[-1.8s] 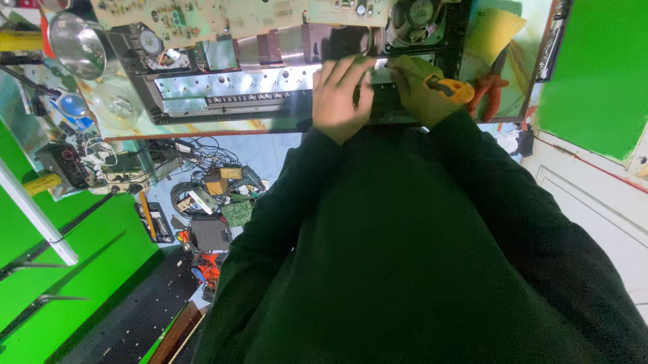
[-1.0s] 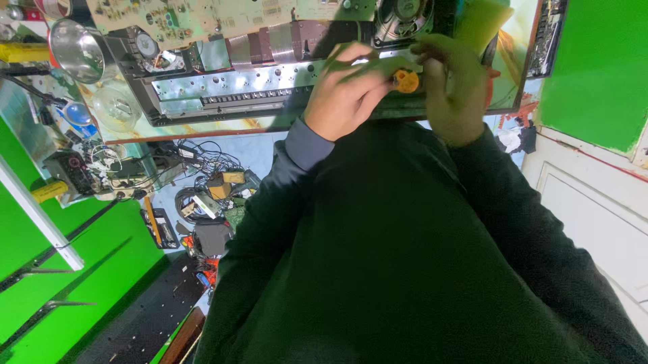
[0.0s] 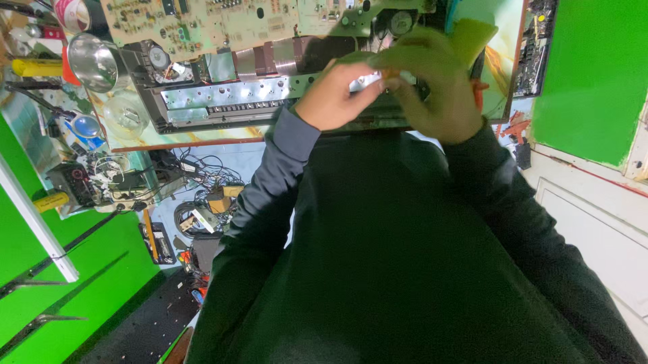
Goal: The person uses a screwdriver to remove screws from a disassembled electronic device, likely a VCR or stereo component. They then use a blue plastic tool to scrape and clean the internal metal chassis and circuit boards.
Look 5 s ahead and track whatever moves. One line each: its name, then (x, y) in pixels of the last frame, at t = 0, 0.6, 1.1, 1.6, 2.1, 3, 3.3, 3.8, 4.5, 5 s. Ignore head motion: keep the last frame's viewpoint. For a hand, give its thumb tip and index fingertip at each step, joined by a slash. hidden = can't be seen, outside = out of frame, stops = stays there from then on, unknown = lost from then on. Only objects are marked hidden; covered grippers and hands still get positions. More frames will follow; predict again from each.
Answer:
orange and black screwdriver: (389, 74) (398, 53) (401, 55) (385, 88) (379, 88) (375, 91) (377, 102) (391, 77) (391, 69) (383, 69)
left hand: (380, 89)/(384, 81) (386, 67)/(395, 44) (397, 70)/(386, 49) (380, 97)/(381, 61) (376, 106)/(380, 89) (376, 102)/(381, 86) (378, 101)/(382, 85) (383, 93)/(391, 62) (381, 80)/(381, 55) (380, 80)/(374, 52)
right hand: (390, 79)/(376, 63) (409, 46)/(413, 37) (398, 62)/(397, 38) (379, 101)/(385, 75) (381, 103)/(389, 72) (383, 103)/(380, 78) (379, 101)/(388, 77) (390, 88)/(389, 69) (393, 77)/(396, 50) (392, 78)/(392, 54)

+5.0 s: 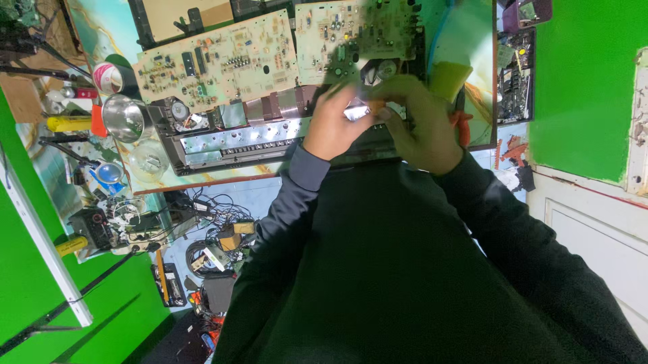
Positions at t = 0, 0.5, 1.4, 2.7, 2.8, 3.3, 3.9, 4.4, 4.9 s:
orange and black screwdriver: (375, 105) (384, 115) (375, 111) (371, 112) (371, 112) (363, 119) (385, 102) (389, 103) (381, 104)
left hand: (374, 114)/(367, 91) (374, 117)/(378, 104) (370, 112)/(374, 103) (370, 119)/(372, 99) (368, 126)/(375, 114) (369, 128)/(375, 118) (374, 115)/(373, 96) (376, 116)/(377, 107) (373, 109)/(375, 93)
right hand: (381, 113)/(380, 94) (384, 112)/(373, 93) (376, 117)/(372, 96) (371, 119)/(365, 98) (376, 120)/(362, 97) (375, 124)/(361, 105) (380, 108)/(378, 84) (386, 113)/(390, 81) (389, 111)/(377, 87)

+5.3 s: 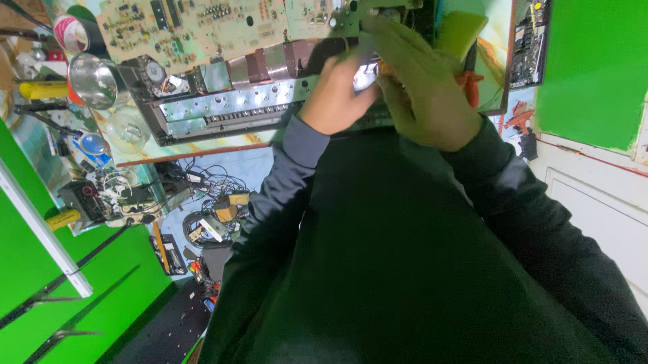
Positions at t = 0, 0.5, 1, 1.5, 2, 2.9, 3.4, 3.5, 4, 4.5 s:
orange and black screwdriver: (384, 70) (389, 76) (394, 69) (390, 58) (378, 52) (437, 53) (440, 54) (437, 55) (437, 54) (454, 46)
left hand: (376, 82)/(382, 52) (379, 77)/(387, 62) (387, 77)/(393, 65) (378, 80)/(389, 61) (391, 61)/(389, 50) (366, 71)/(362, 65) (368, 70)/(364, 67) (367, 71)/(364, 67) (368, 73)/(363, 65) (369, 71)/(365, 61)
right hand: (383, 78)/(382, 45) (385, 73)/(386, 49) (387, 71)/(384, 37) (385, 72)/(391, 34) (424, 66)/(432, 19) (383, 67)/(382, 62) stops

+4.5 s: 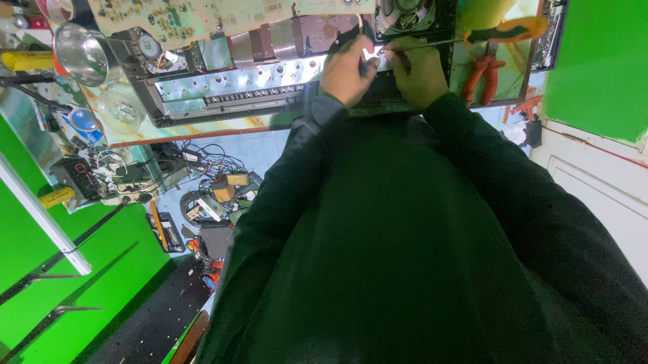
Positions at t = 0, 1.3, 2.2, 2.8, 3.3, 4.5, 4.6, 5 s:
orange and black screwdriver: (466, 37) (460, 70) hidden hidden hidden (46, 245) (36, 235) outside
small screw: hidden (381, 48) (400, 80) (403, 105) hidden hidden hidden hidden
left hand: (376, 61)/(371, 50) (377, 56)/(384, 45) (389, 84)/(388, 101) (400, 112)/(412, 122) (244, 143)/(255, 156) (5, 188)/(17, 188) outside/(2, 173) outside
right hand: (389, 55)/(390, 51) (409, 52)/(386, 62) (424, 82)/(415, 68) (415, 112)/(410, 111) (282, 138)/(278, 131) (20, 181)/(23, 174) outside outside

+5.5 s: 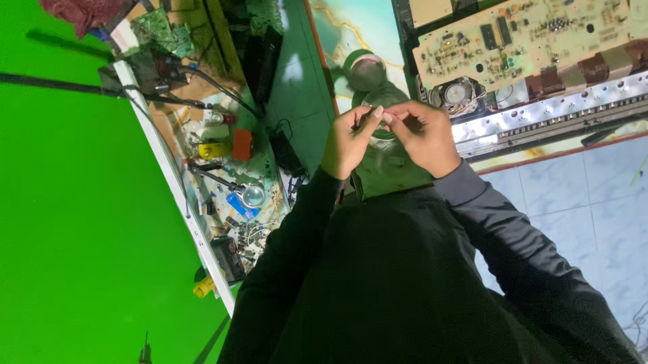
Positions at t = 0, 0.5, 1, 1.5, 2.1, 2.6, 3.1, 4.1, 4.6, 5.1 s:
orange and black screwdriver: (342, 190) (324, 197) (323, 194) (343, 172) (443, 106) (543, 93) outside outside outside outside
left hand: (379, 110)/(382, 118) (343, 106)/(360, 119) (341, 108)/(354, 116) (316, 88)/(335, 87) (343, 107)/(346, 117) (475, 153)/(479, 153) (588, 147)/(578, 147) outside outside outside
right hand: (389, 118)/(388, 113) (386, 121)/(382, 115) (378, 130)/(374, 126) (342, 166)/(337, 152) (412, 109)/(401, 109) (515, 115)/(502, 121) (623, 132)/(618, 131) outside outside outside

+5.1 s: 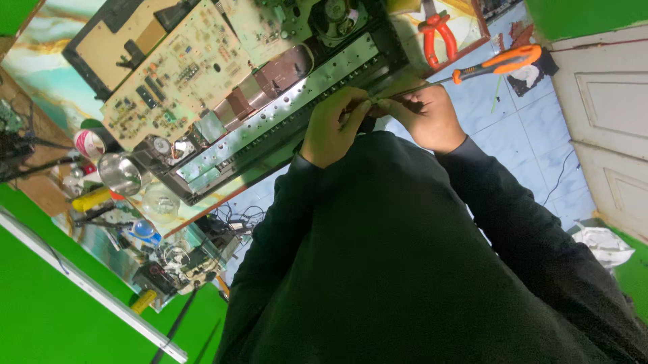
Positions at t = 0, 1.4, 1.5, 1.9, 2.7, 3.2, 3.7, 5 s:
left hand: (365, 106)/(365, 98) (272, 143)/(263, 136) (265, 141)/(253, 129) (264, 139)/(246, 126) (268, 131)/(240, 116) (278, 136)/(240, 123) (282, 131)/(250, 114) (218, 161)/(195, 158)
right hand: (386, 106)/(379, 100) (299, 127)/(301, 113) (301, 119)/(304, 96) (303, 115)/(304, 91) (311, 111)/(304, 88) (309, 113)/(306, 91) (317, 107)/(311, 89) (248, 142)/(238, 123)

